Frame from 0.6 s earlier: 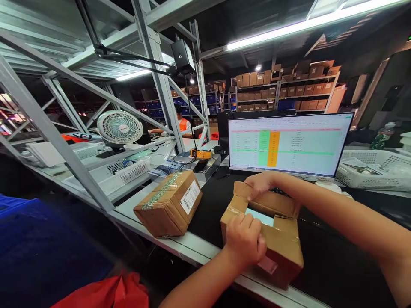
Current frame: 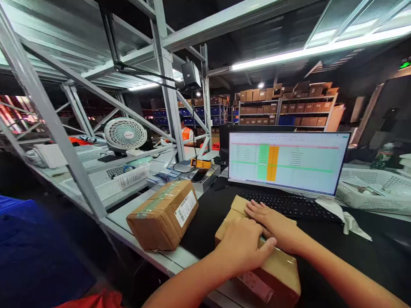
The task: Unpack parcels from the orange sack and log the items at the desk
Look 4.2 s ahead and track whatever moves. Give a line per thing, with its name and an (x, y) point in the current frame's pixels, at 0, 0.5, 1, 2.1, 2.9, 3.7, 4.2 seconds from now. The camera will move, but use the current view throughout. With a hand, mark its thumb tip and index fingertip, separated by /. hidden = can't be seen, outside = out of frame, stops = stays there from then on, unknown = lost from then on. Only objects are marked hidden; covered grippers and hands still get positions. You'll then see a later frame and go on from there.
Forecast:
brown Sbeauty cardboard box: (260, 255) (259, 254) (265, 241) (276, 246) (268, 256) (211, 260) (214, 263)
slim black utility knife: hidden hidden hidden (315, 227) hidden (281, 279) (267, 261)
left hand: (275, 244)/(261, 242) (261, 237)/(255, 248) (263, 233)/(256, 243) (263, 236)/(255, 247) (245, 293)/(243, 274) (204, 225)/(213, 220) (227, 236)/(234, 224)
right hand: (256, 225)/(244, 210) (254, 224)/(242, 213) (317, 239)/(316, 231) (329, 234)/(319, 229) (281, 239)/(273, 226) (289, 303)/(266, 275) (276, 263)/(268, 252)

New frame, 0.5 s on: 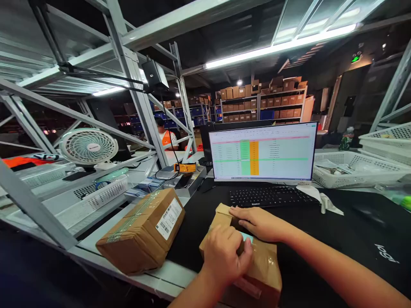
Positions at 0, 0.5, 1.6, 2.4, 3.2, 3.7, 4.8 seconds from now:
brown Sbeauty cardboard box: (244, 255) (243, 242) (247, 245) (248, 251) (194, 262) (198, 268) (195, 263)
slim black utility knife: hidden hidden (297, 215) hidden (262, 296) (254, 263) (297, 227)
left hand: (244, 237)/(240, 249) (247, 232)/(241, 244) (247, 235)/(240, 248) (229, 303)/(230, 279) (185, 237)/(195, 228) (213, 241)/(220, 227) (218, 215)/(204, 218)
right hand: (239, 224)/(227, 215) (299, 225)/(298, 217) (307, 219)/(299, 215) (264, 234)/(258, 222) (269, 306)/(249, 277) (262, 259)/(255, 250) (225, 258)/(214, 261)

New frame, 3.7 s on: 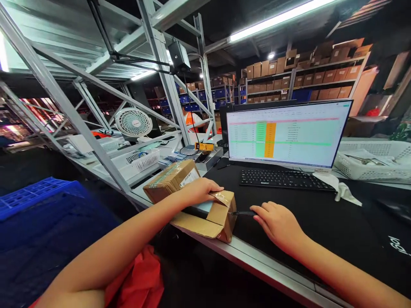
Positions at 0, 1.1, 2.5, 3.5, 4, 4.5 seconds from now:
brown Sbeauty cardboard box: (207, 216) (204, 211) (198, 193) stops
grey barcode scanner: outside outside outside outside outside (342, 256)
slim black utility knife: (246, 213) (294, 200) stops
light blue product box: (204, 207) (204, 207) (202, 188) (276, 232) (267, 213) (261, 207)
left hand: (219, 199)/(226, 191) (225, 181)/(214, 183) (167, 217)/(166, 199) (270, 266)/(261, 225) (258, 223)/(248, 208) (254, 216)/(243, 206)
right hand: (255, 216)/(251, 210) (224, 206)/(217, 207) (221, 191)/(219, 171) (309, 267)/(306, 228) unknown

